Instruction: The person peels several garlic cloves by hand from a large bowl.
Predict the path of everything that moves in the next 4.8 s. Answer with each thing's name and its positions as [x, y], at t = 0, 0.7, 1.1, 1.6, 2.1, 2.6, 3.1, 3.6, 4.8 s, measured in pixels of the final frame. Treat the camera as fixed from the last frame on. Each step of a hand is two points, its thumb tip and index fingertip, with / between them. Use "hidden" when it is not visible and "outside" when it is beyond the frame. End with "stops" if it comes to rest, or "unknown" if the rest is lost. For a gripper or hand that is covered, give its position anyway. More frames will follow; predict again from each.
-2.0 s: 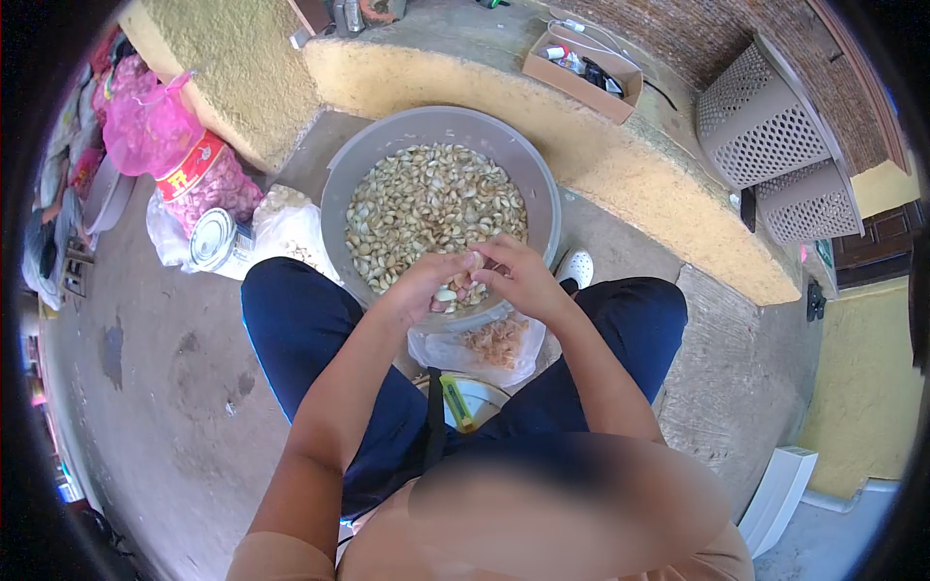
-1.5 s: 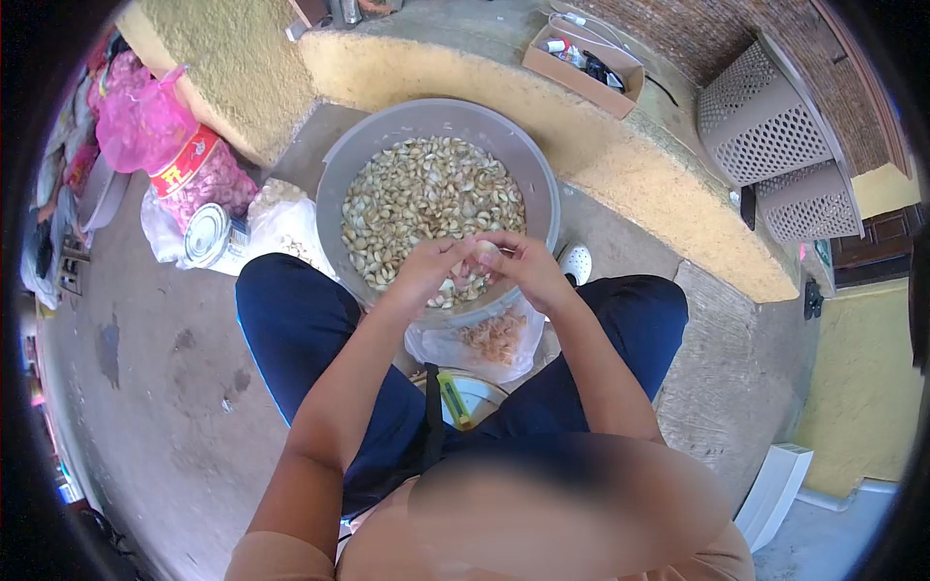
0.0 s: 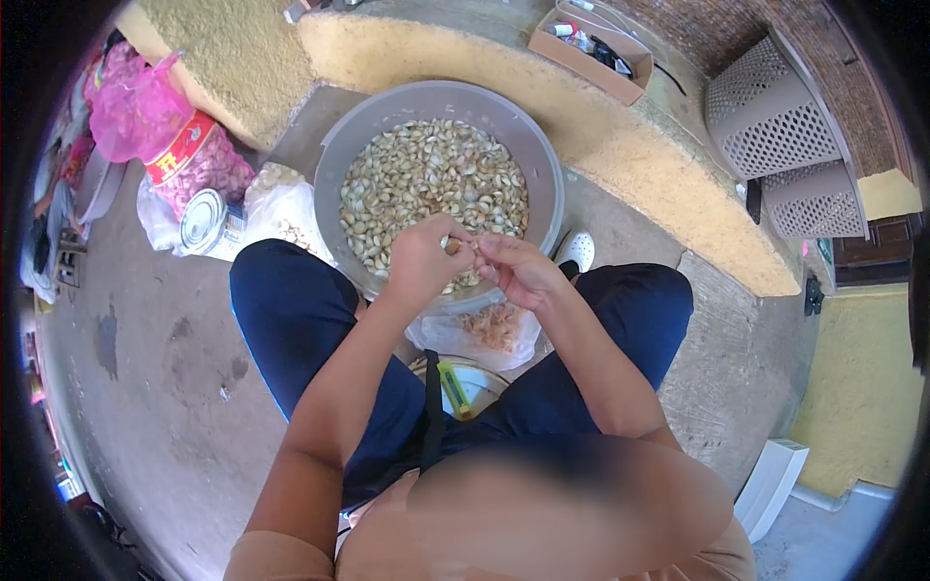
garlic clove with tan skin: [471, 245] [483, 240] [474, 235] [479, 240] [479, 238] [473, 221] [476, 220] [482, 234] [490, 242]
left hand: [466, 245]/[461, 238] [475, 243]/[473, 229] [475, 245]/[467, 235] [482, 251]/[476, 243] [480, 244]/[471, 229] [476, 230]/[464, 216] [477, 228]/[471, 216] [483, 244]/[474, 231] [488, 246]/[485, 243]
right hand: [486, 238]/[475, 243] [494, 229]/[483, 251] [489, 246]/[490, 247] [488, 251]/[498, 259] [489, 239]/[493, 252] [481, 236]/[494, 240] [487, 233]/[488, 224] [492, 243]/[500, 240] [498, 233]/[496, 238]

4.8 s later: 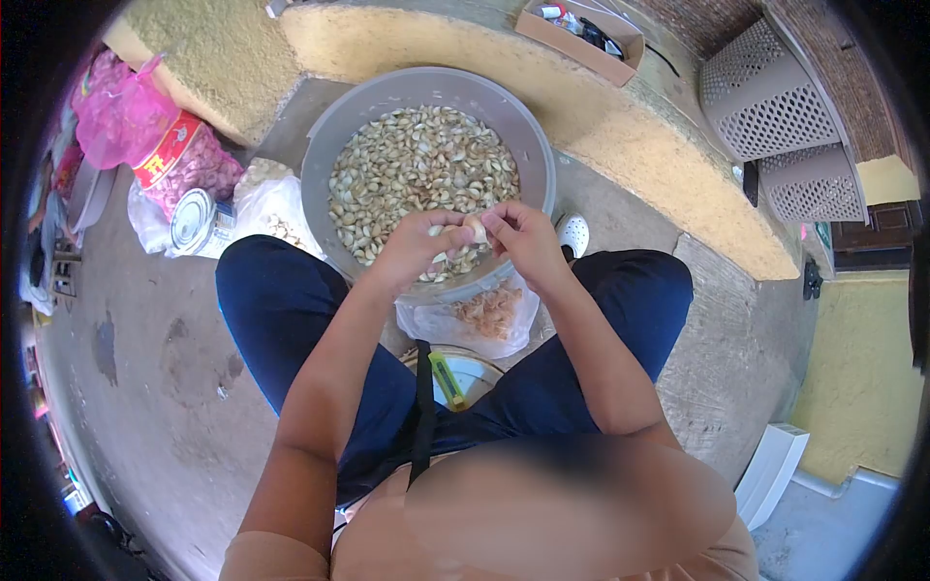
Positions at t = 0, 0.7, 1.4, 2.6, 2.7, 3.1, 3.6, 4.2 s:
garlic clove with tan skin: [475, 228] [477, 223] [473, 234] [470, 234] [469, 233] [466, 235] [469, 241] [472, 248]
left hand: [473, 233]/[471, 230] [473, 233]/[472, 236] [469, 232]/[471, 243] [474, 253]/[462, 249] [474, 253]/[462, 249] [466, 253]/[459, 243] [468, 256]/[467, 239] [471, 260]/[471, 245]
right hand: [484, 219]/[482, 224] [482, 221]/[484, 216] [480, 231]/[478, 218] [480, 232]/[483, 230] [480, 232]/[483, 231] [473, 224]/[481, 243] [477, 225]/[486, 252] [482, 226]/[491, 260]

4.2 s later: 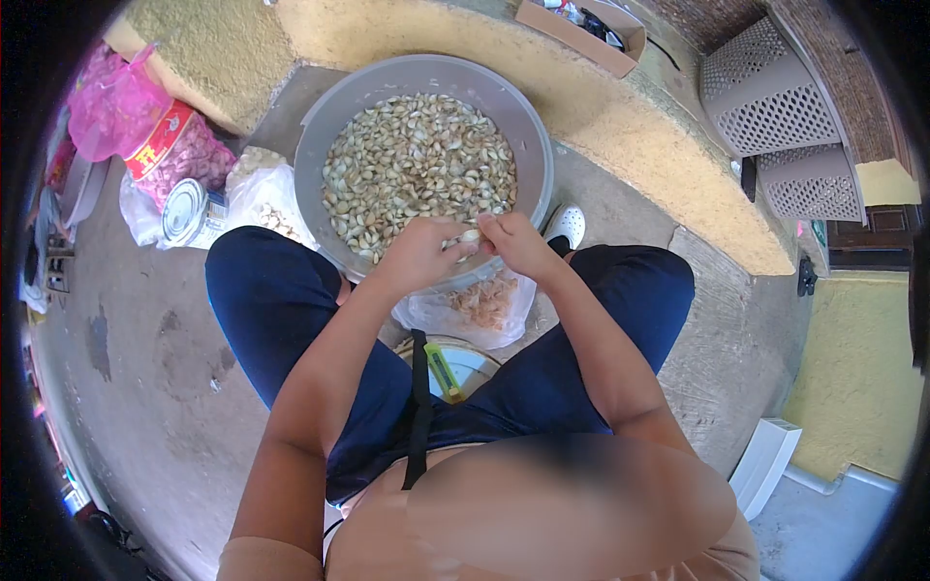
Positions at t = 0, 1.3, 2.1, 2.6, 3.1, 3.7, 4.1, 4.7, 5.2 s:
garlic clove with tan skin: [471, 237] [463, 207] [471, 208] [472, 211] [466, 200] [471, 209] [469, 208] [464, 195] [464, 191]
left hand: [469, 250]/[470, 234] [462, 215]/[473, 212] [475, 219]/[477, 210] [473, 227]/[474, 206] [471, 213]/[473, 215] [468, 225]/[469, 203] [472, 223]/[472, 202] [467, 204]/[475, 209] [457, 201]/[471, 214]
right hand: [480, 215]/[489, 250] [524, 285]/[523, 280] [495, 211]/[490, 198] [484, 210]/[484, 198] [486, 199]/[483, 191] [488, 211]/[495, 203] [484, 212]/[490, 210] [476, 210]/[485, 204] [481, 206]/[485, 195]

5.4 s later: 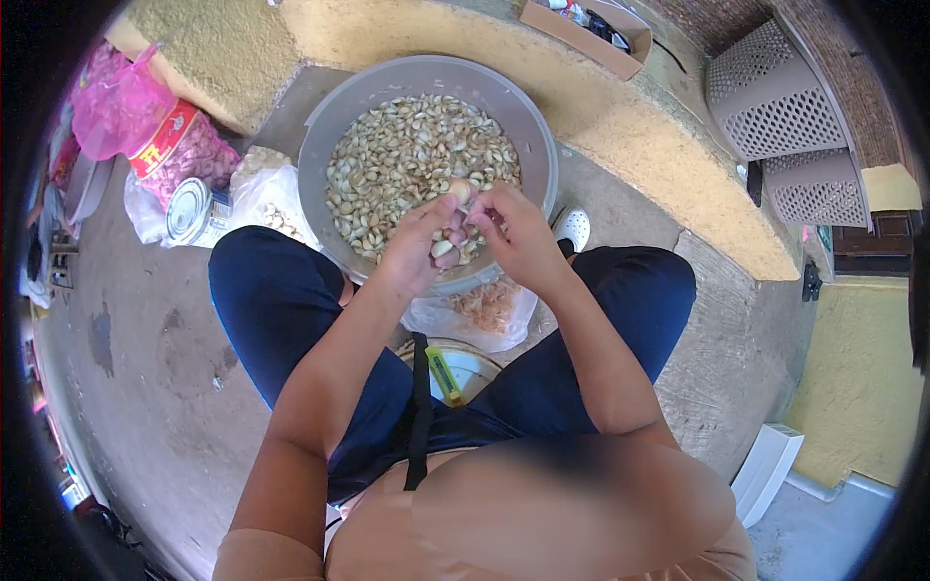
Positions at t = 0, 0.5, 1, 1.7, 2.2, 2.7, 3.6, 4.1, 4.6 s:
green utility knife: [443, 373] [443, 373] [443, 373] [443, 373] [443, 373] [443, 373] [443, 373] [443, 373] [440, 339]
garlic clove with tan skin: [459, 192] [470, 205] [484, 230] [483, 229] [475, 230] [479, 233] [460, 223] [436, 220] [424, 220]
peeled white garlic clove: [440, 248] [440, 251] hidden hidden hidden hidden [425, 258] [401, 261] [389, 264]
left hand: [450, 195]/[470, 202] [466, 213]/[474, 217] [482, 244]/[483, 221] [466, 234]/[466, 223] [467, 230]/[462, 226] [467, 239]/[462, 231] [459, 226]/[464, 229] [430, 228]/[437, 228] [419, 229]/[427, 226]
right hand: [477, 219]/[481, 212] [517, 283]/[516, 276] [491, 245]/[483, 231] [491, 226]/[490, 231] [478, 229]/[472, 230] [480, 235]/[481, 237] [495, 247]/[489, 225] [474, 329]/[472, 321] [442, 329]/[439, 318]

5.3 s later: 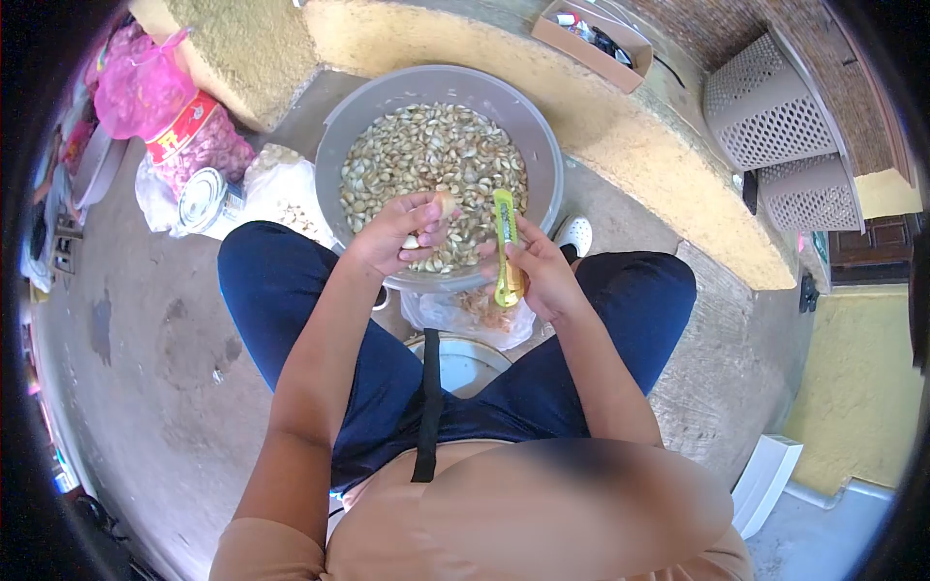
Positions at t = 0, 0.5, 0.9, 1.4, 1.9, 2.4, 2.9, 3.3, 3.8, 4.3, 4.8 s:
green utility knife: [507, 247] [508, 218] [512, 240] [496, 254] [494, 258] [493, 254] [501, 241] [503, 237] stops
garlic clove with tan skin: [445, 203] [445, 222] [454, 255] [463, 264] [462, 267] [460, 260] [470, 239] [475, 231] [481, 227] [486, 235] [482, 218]
peeled white garlic clove: [410, 243] [413, 251] hidden hidden hidden hidden [429, 254] [432, 252] [440, 253] [442, 263] [453, 256]
left hand: [435, 206]/[452, 213] [430, 226]/[453, 231] [447, 264]/[453, 252] [459, 275]/[462, 266] [457, 278]/[461, 269] [460, 263]/[462, 261] [467, 227]/[463, 250] [469, 219]/[463, 241] [473, 214]/[476, 233] [479, 224]/[479, 248] [465, 193]/[482, 218]
right hand: [504, 255]/[506, 218] [506, 232]/[511, 195] [503, 238]/[492, 223] [471, 278]/[478, 267] [469, 286]/[485, 273] [465, 279]/[483, 269] [469, 257]/[497, 253] [469, 248]/[499, 252] [471, 253]/[514, 249] [477, 258]/[510, 248] [476, 244]/[515, 239]

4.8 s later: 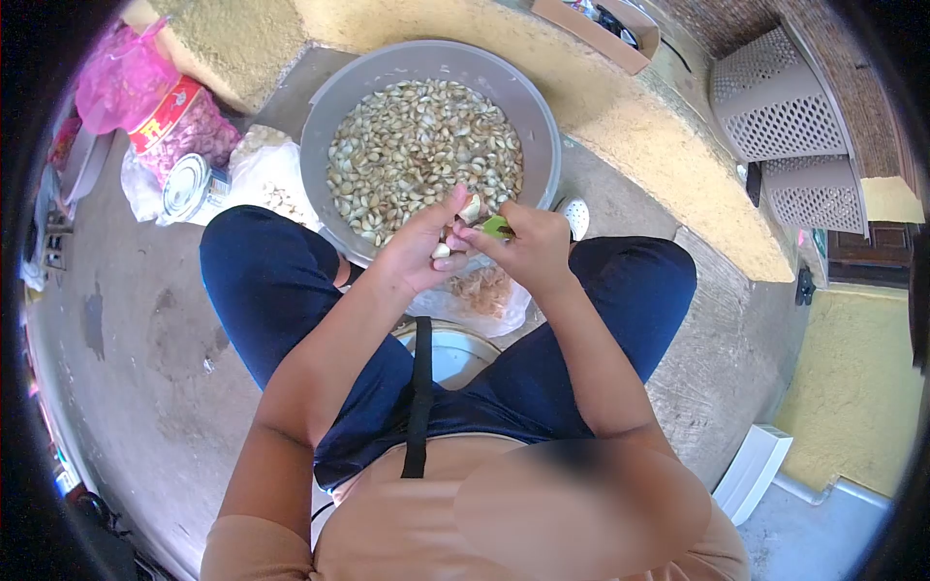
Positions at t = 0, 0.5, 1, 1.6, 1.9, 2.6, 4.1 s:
green utility knife: [497, 228] [473, 280] [427, 345] [447, 355] stops
garlic clove with tan skin: [472, 209] [445, 192] [461, 209] [464, 209] [472, 213] stops
peeled white garlic clove: [440, 251] [419, 236] [428, 247] [423, 246] [434, 248] hidden hidden
left hand: [453, 182]/[471, 210] [429, 166]/[441, 201] [455, 180]/[469, 219] [457, 191]/[472, 216] [476, 210]/[474, 216] [480, 236]/[464, 209] [465, 208]/[462, 208]
right hand: [465, 238]/[508, 232] [483, 281]/[484, 278] [443, 347]/[445, 342] [450, 318]/[465, 309] [492, 207]/[473, 213] [485, 211]/[476, 211] [480, 221]/[472, 207]

